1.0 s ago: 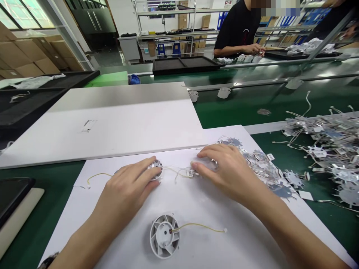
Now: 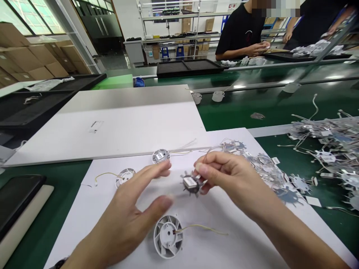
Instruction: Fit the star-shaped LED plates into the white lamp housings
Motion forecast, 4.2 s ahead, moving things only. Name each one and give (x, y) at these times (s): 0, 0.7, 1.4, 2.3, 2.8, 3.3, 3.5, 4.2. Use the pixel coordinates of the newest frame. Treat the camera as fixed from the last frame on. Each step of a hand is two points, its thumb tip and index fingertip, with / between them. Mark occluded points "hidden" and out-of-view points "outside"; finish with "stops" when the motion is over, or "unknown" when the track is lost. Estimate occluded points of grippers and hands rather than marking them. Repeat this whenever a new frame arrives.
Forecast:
white round lamp housing: (168, 236) (168, 236) (169, 238) (170, 238) (168, 237) (171, 237) (171, 237) (171, 225)
star-shaped LED plate: (191, 183) (174, 202) (167, 241) (170, 238) (169, 239) (170, 238) (170, 238) (171, 215)
left hand: (166, 191)/(172, 166) (177, 210)/(181, 190) (167, 244)/(167, 233) unknown
right hand: (190, 165)/(194, 174) (170, 198)/(182, 215) (180, 230)/(191, 241) (179, 226)/(190, 241) (180, 228)/(191, 245) (199, 237)/(201, 259) (200, 239)/(198, 257) (181, 232)/(192, 234)

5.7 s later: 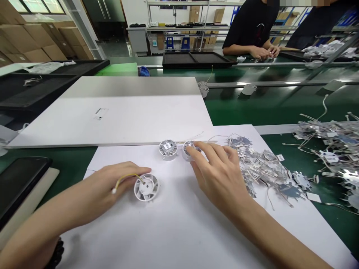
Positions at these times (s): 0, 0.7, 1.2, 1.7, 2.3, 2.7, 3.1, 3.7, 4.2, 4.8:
white round lamp housing: (146, 188) (182, 214) (177, 213) (171, 213) (166, 211) (166, 210) (167, 209) (165, 213) stops
star-shaped LED plate: hidden hidden hidden hidden hidden hidden (265, 132) (183, 192) (179, 190) (172, 194)
left hand: (140, 177)/(152, 176) (194, 228)/(187, 203) (167, 224)/(180, 204) (162, 218)/(181, 210) (162, 218)/(184, 206) (178, 224)/(178, 206) (181, 222)/(181, 202) (182, 197)/(177, 176) (184, 202)/(185, 172) (172, 197)/(183, 186)
right hand: (200, 158)/(187, 153) (183, 186)/(192, 203) (184, 201)/(188, 209) (180, 196)/(193, 213) (186, 188)/(208, 217) (244, 133)/(241, 133) (267, 118)/(264, 127) (183, 172)/(186, 186) (181, 176)/(185, 198) (176, 192)/(181, 207)

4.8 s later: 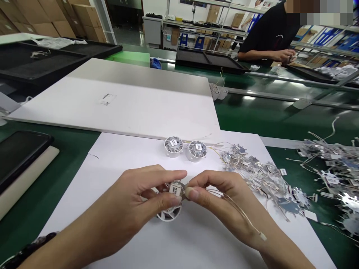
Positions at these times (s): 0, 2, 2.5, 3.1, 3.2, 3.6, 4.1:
white round lamp housing: (168, 207) (167, 205) (169, 204) (168, 203) (168, 203) (169, 202) (175, 198)
star-shaped LED plate: (177, 191) (168, 205) (168, 208) (167, 205) (167, 206) (167, 205) (173, 193)
left hand: (177, 194)/(188, 184) (159, 212)/(165, 205) (156, 209)/(164, 206) (175, 214)/(178, 191) (177, 215)/(178, 191) (163, 207)/(167, 198) (177, 207)/(182, 187)
right hand: (182, 190)/(186, 205) (175, 195)/(186, 213) (176, 196)/(188, 214) (182, 195)/(187, 212) (185, 196)/(189, 215) (186, 197)/(192, 210) (185, 198)/(198, 209)

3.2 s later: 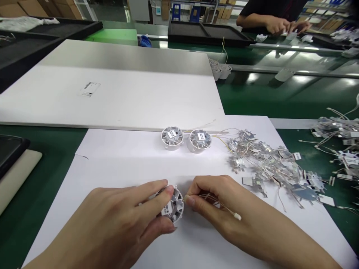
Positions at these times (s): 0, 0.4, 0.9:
white round lamp housing: (169, 205) (170, 204) (177, 201)
star-shaped LED plate: (169, 207) (169, 205) (174, 194)
left hand: (180, 218)/(180, 188) (163, 211)/(168, 197) (180, 209)/(184, 186)
right hand: (189, 194)/(195, 214) (189, 194)/(197, 209) (189, 197)/(204, 209)

